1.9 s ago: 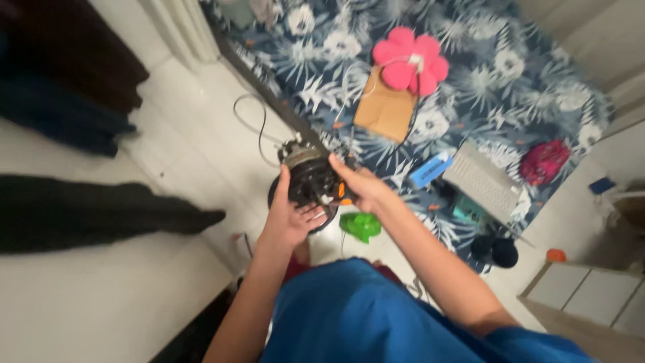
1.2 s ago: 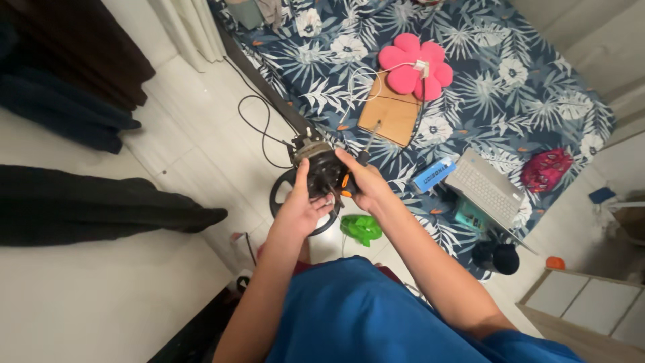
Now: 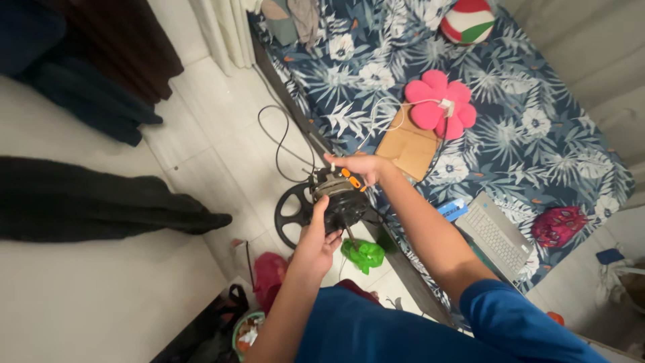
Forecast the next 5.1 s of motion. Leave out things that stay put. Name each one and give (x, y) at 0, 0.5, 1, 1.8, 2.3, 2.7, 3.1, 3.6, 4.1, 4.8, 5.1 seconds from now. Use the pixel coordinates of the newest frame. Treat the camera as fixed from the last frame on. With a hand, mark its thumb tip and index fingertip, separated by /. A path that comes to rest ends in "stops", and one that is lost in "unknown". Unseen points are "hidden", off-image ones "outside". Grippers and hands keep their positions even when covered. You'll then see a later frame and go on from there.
orange and black screwdriver: (346, 173) (350, 174) (354, 162) (359, 172) (363, 185) (368, 179) (370, 207) (347, 234) (366, 216) (334, 172) (335, 184)
stand fan with exposed motor: (339, 196) (347, 201) (351, 205) (348, 214) (349, 221) (345, 212) (323, 208) (278, 222) (278, 210) (250, 179) (246, 178)
left hand: (325, 201)/(334, 208) (330, 210)/(335, 215) (333, 211)/(329, 211) (333, 227)/(324, 213) (340, 254)/(314, 224) (327, 233)/(314, 217) (290, 196)/(300, 189) (263, 186)/(284, 186) (275, 186)/(287, 185) (248, 160)/(242, 145) (180, 198)/(184, 194)
right hand: (321, 156)/(322, 180) (335, 156)/(343, 167) (345, 177)/(345, 177) (359, 215)/(352, 184) (367, 236)/(359, 201) (362, 222)/(359, 188) (330, 226)/(354, 209) (322, 234)/(330, 237) (343, 217)/(347, 211) (328, 188)/(325, 163) (323, 197)/(329, 189)

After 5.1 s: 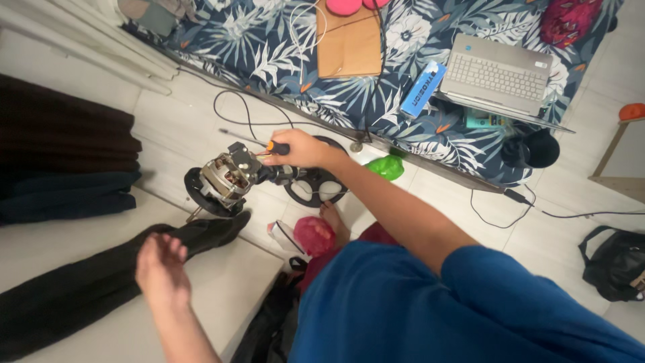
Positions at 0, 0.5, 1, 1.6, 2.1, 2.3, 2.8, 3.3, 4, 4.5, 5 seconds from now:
orange and black screwdriver: (268, 146) (282, 165) (290, 170) (390, 209) (491, 226) (546, 246) (611, 260) (641, 298) outside outside outside
stand fan with exposed motor: (226, 178) (227, 178) (242, 171) (327, 169) stops
dark blue motor cover: (532, 150) (532, 150) (532, 150) (532, 150) (532, 150) (532, 150) (532, 150) (523, 157) (635, 236) outside outside
left hand: (152, 242)/(156, 236) (264, 215)/(272, 207) (269, 191)/(271, 177) (345, 201)/(351, 203) (511, 211)/(507, 215) (578, 233)/(574, 230) (571, 198)/(556, 209) (522, 164)/(506, 156) (620, 255)/(600, 243) outside/(627, 261) (631, 285)/(590, 239)
right hand: (264, 166)/(268, 154) (267, 172)/(265, 171) (272, 161)/(273, 173) (377, 209)/(381, 193) (527, 240)/(518, 227) (580, 250)/(569, 241) (607, 255)/(592, 251) (635, 291)/(622, 294) outside/(628, 214) outside/(638, 225) outside/(632, 249)

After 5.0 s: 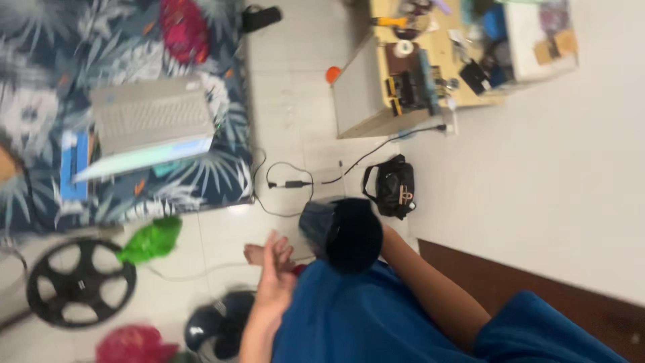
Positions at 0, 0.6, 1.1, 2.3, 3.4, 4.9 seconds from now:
orange and black screwdriver: (352, 181) (384, 177) hidden (332, 21) outside outside
dark blue motor cover: (343, 233) (342, 226) (315, 232) (322, 80) outside outside
left hand: (297, 272)/(278, 236) (309, 192)/(335, 200) (272, 218)/(296, 203) (294, 31)/(303, 38) outside outside
right hand: (337, 214)/(324, 216) (374, 179)/(372, 174) (434, 49)/(434, 46) (315, 24)/(312, 20) outside outside

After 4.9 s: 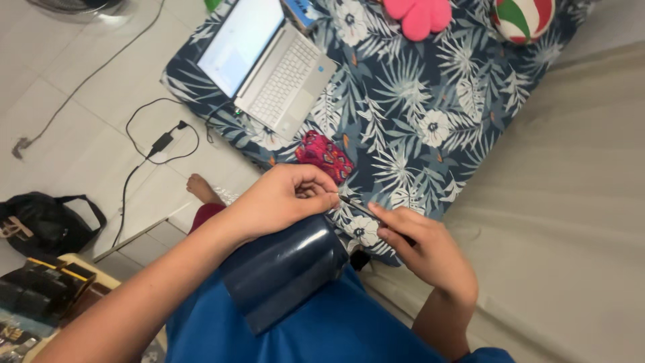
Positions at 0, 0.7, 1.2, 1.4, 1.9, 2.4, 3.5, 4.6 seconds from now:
orange and black screwdriver: (381, 221) (193, 118) outside outside outside outside outside hidden
dark blue motor cover: (284, 270) (89, 217) outside outside outside outside outside outside
small screw: (342, 198) (135, 111) outside outside outside outside hidden hidden
left hand: (334, 202)/(336, 199) (119, 121)/(133, 111) outside outside outside outside outside outside
right hand: (379, 234)/(370, 205) (209, 136)/(178, 106) (7, 48)/outside outside outside outside outside outside

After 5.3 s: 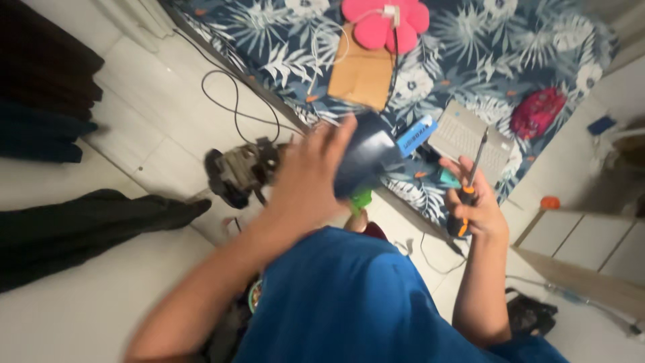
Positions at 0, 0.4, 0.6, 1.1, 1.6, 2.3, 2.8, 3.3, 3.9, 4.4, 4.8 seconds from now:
orange and black screwdriver: (469, 189) (445, 202) (446, 202) (439, 201) (412, 192) (311, 137) (324, 129) (320, 123) (321, 125) (319, 127) (314, 124)
stand fan with exposed motor: (242, 171) (242, 171) (242, 171) (242, 171) (242, 171) (242, 171) (227, 180) stops
dark blue motor cover: (358, 156) (316, 151) (309, 148) (281, 140) (257, 153) (265, 154) (282, 144) (275, 145) stops
left hand: (349, 209)/(343, 122) (304, 191)/(311, 121) (294, 186)/(302, 116) (275, 164)/(274, 122) (243, 188)/(264, 121) (250, 183)/(240, 122) (260, 206)/(216, 146) (266, 199)/(220, 144) (267, 200)/(221, 146) (265, 203)/(220, 147) (264, 206)/(219, 146)
right hand: (458, 213)/(462, 159) (435, 216)/(434, 174) (435, 214)/(433, 174) (430, 211)/(425, 176) (398, 195)/(392, 169) (302, 168)/(285, 109) (315, 161)/(302, 104) (313, 153)/(294, 99) (318, 160)/(296, 101) (317, 161)/(293, 103) (312, 158)/(289, 102)

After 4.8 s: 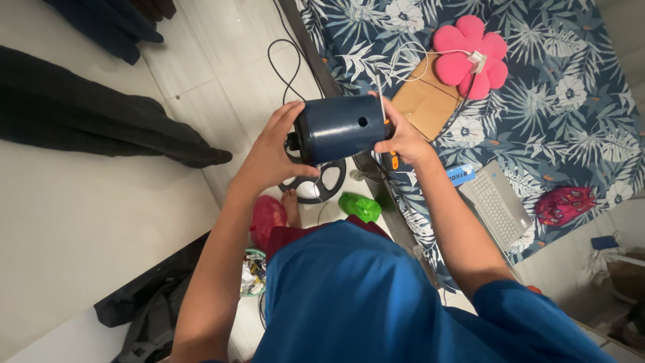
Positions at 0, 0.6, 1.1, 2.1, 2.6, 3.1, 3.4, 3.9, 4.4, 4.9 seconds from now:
orange and black screwdriver: (387, 123) (385, 130) (378, 130) (375, 143) (378, 133) (361, 155) (375, 157) (363, 159) (354, 146) (375, 175)
stand fan with exposed motor: (299, 137) (295, 142) (294, 141) (291, 133) (291, 136) (276, 128) (294, 121) (297, 106) (292, 96) (304, 89)
dark blue motor cover: (344, 128) (340, 134) (338, 134) (332, 135) (333, 133) (316, 137) (332, 134) (331, 126) (327, 117) (329, 116)
left hand: (315, 177)/(303, 103) (315, 176)/(304, 108) (314, 177)/(303, 103) (299, 173)/(310, 100) (301, 174)/(293, 99) (268, 162)/(294, 90) (285, 153)/(317, 85) (294, 142)/(313, 82) (345, 154)/(301, 81) (339, 152)/(289, 76)
right hand: (373, 153)/(370, 94) (368, 162)/(369, 99) (364, 166)/(362, 99) (355, 173)/(365, 110) (368, 159)/(360, 104) (337, 178)/(355, 122) (354, 175)/(373, 124) (335, 172)/(370, 128) (328, 162)/(357, 117) (376, 191)/(370, 173)

